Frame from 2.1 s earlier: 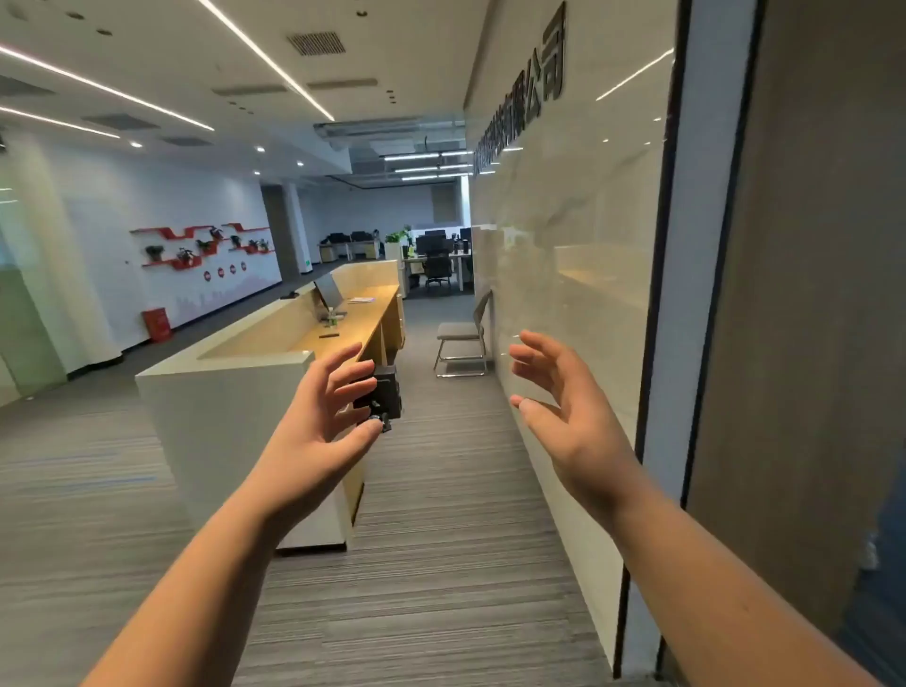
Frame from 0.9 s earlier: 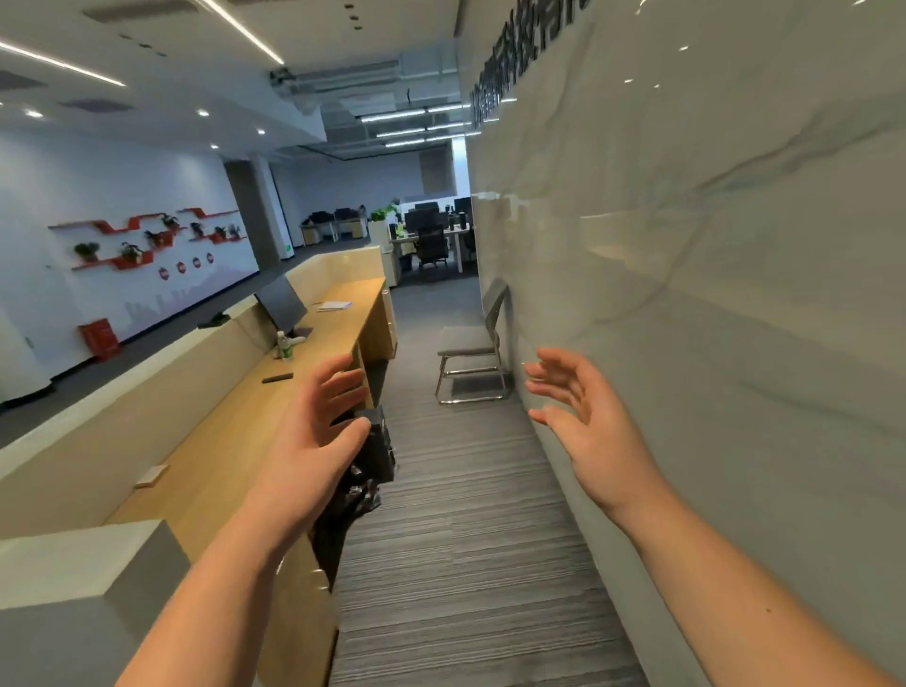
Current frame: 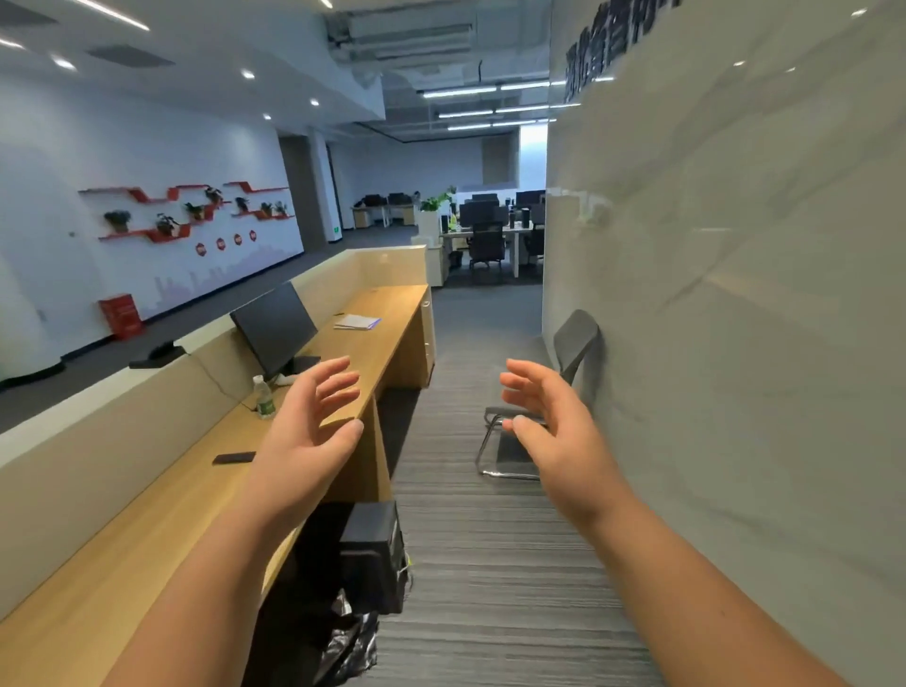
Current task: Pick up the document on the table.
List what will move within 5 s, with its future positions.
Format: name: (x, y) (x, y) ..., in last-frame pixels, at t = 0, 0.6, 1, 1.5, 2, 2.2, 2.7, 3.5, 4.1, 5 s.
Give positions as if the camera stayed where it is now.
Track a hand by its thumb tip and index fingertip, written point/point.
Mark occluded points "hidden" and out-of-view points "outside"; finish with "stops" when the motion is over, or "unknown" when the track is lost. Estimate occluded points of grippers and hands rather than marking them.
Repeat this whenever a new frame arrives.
left hand: (366, 417)/(351, 354) (437, 295)/(434, 270) (419, 277)/(415, 260) (397, 264)/(394, 252) (370, 280)/(365, 271) (360, 292)/(354, 286) (351, 315)/(346, 318) (360, 316)/(349, 321) (361, 316)/(354, 314) (351, 314)/(348, 317)
right hand: (517, 417)/(505, 363) (494, 300)/(489, 278) (464, 274)/(459, 259) (432, 260)/(430, 249) (398, 268)/(391, 262) (384, 277)/(377, 274) (364, 301)/(363, 305) (370, 311)/(370, 311) (371, 309)/(369, 310) (364, 307)/(359, 308)

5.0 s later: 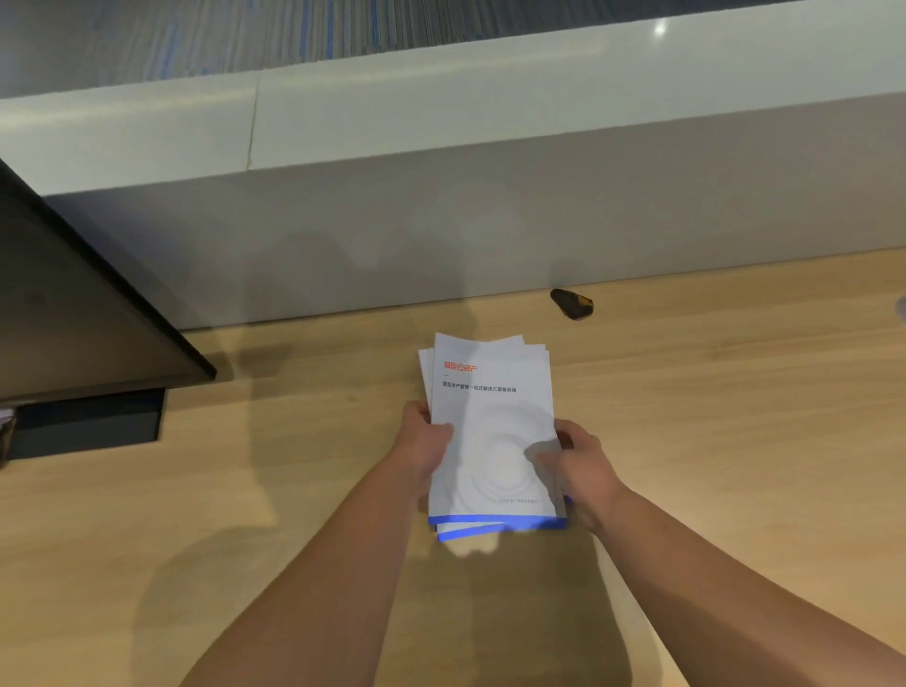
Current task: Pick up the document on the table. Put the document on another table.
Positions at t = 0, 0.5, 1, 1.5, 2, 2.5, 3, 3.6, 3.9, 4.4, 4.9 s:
white brochure bundle with blue stripe: (494, 432) (474, 377) (481, 403) (471, 385) (476, 437) (479, 439) (541, 490) outside hidden hidden hidden
white brochure bundle with blue stripe: (484, 441) (484, 370) (481, 393) (471, 382) (476, 438) (474, 437) (474, 437) (474, 437) hidden hidden hidden
left hand: (449, 429)/(442, 414) (404, 400)/(412, 368) (414, 418)/(417, 401) (408, 423)/(418, 413) (415, 452)/(424, 466) (416, 454)/(423, 457) (467, 484)/(484, 498) outside unknown
right hand: (534, 461)/(532, 434) (535, 384)/(527, 354) (535, 424)/(534, 389) (537, 417)/(527, 403) (533, 461)/(520, 452) (528, 476)/(517, 453) (603, 533)/(603, 506) outside unknown

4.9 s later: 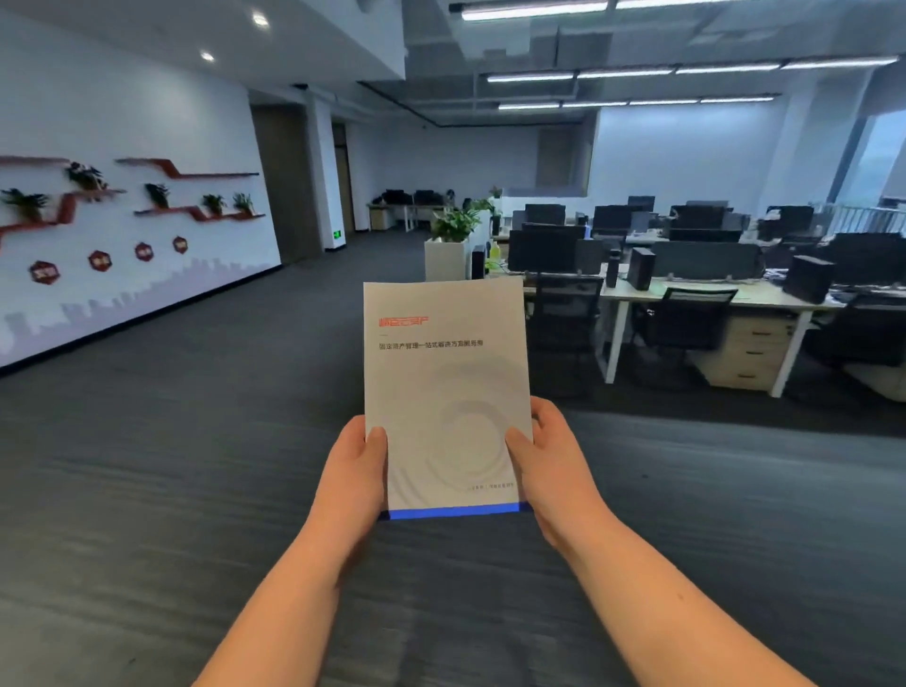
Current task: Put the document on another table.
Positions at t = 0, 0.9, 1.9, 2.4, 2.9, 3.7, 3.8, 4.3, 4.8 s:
white brochure bundle with blue stripe: (449, 398) (78, 317) outside outside hidden hidden hidden hidden hidden
left hand: (381, 423)/(404, 425) (35, 347)/(54, 347) outside outside unknown
right hand: (502, 424)/(504, 399) (121, 329)/(112, 317) outside outside unknown

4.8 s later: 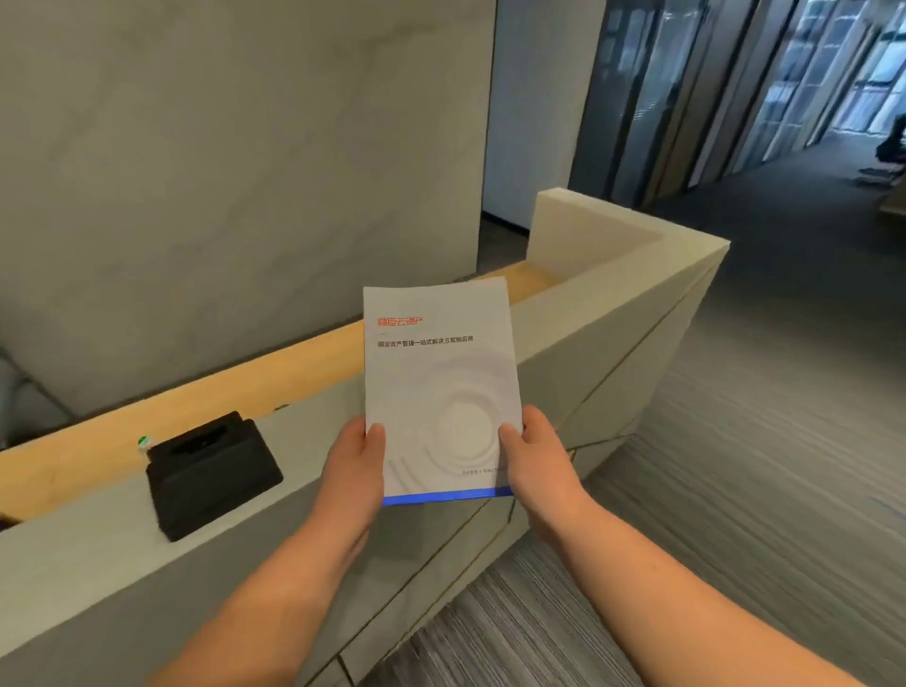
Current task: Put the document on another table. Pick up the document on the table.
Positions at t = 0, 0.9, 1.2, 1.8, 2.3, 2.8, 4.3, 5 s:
white brochure bundle with blue stripe: (443, 391) (381, 407) (381, 403) (377, 391) stops
left hand: (374, 425)/(393, 425) (367, 448)/(387, 450) (360, 441)/(380, 457) (382, 398)/(360, 361) (235, 615)/(235, 445) unknown
right hand: (505, 422)/(493, 413) (447, 400)/(438, 384) (450, 397)/(437, 382) (492, 332)/(465, 309) (425, 353)/(399, 299) unknown

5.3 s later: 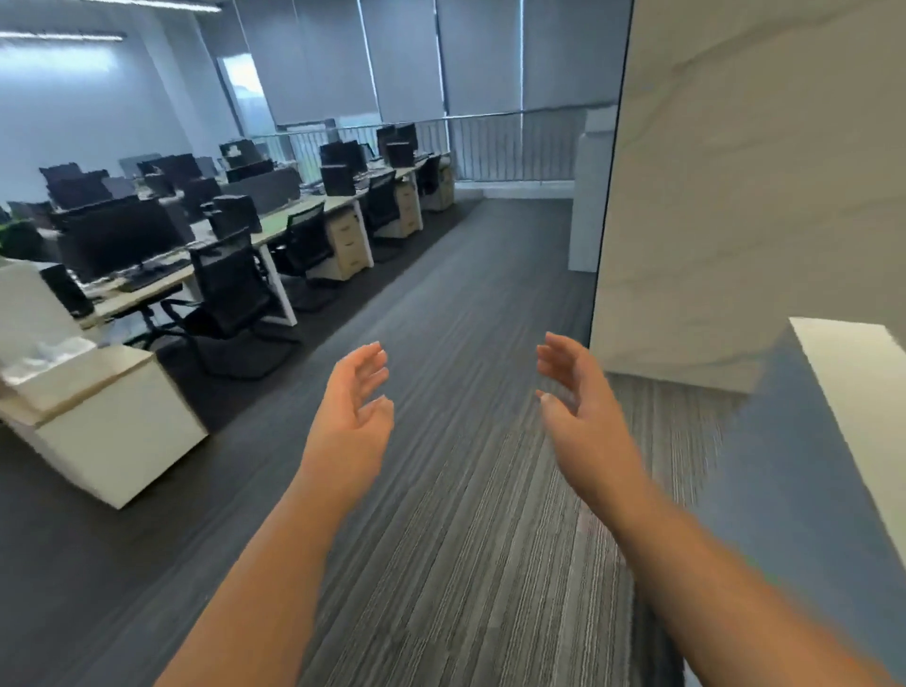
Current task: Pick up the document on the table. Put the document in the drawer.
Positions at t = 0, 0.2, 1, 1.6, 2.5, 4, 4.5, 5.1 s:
left hand: (382, 398)/(380, 347) (445, 323)/(450, 288) (570, 196)/(579, 178) (756, 181)/(773, 162) outside outside outside outside
right hand: (547, 395)/(540, 340) (572, 340)/(573, 297) (621, 218)/(629, 193) (798, 206)/(820, 188) outside outside outside outside

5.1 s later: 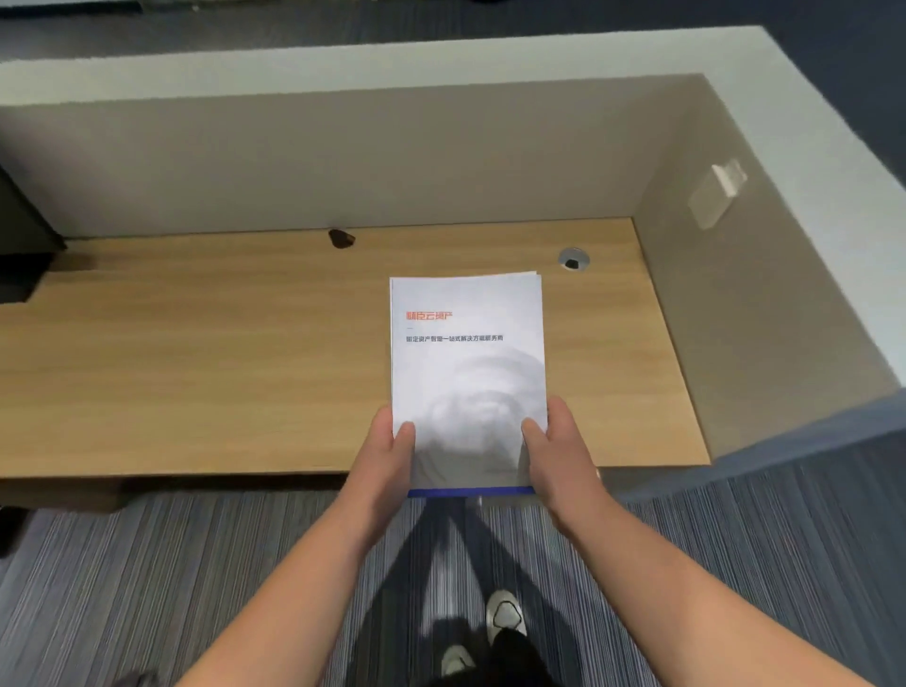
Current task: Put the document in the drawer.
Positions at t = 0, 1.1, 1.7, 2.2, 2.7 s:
white brochure bundle with blue stripe: (469, 384) (472, 508) (570, 602) (624, 553) (621, 549)
wooden drawer with metal handle: hidden (606, 496) (665, 594) stops
left hand: (407, 421)/(423, 405) (435, 543)/(448, 536) (519, 634)/(534, 625) (575, 579)/(587, 588) (515, 574)/(534, 582)
right hand: (528, 419)/(520, 394) (601, 505)/(593, 509) (658, 625)/(638, 651) (677, 570)/(682, 565) (739, 579)/(743, 588)

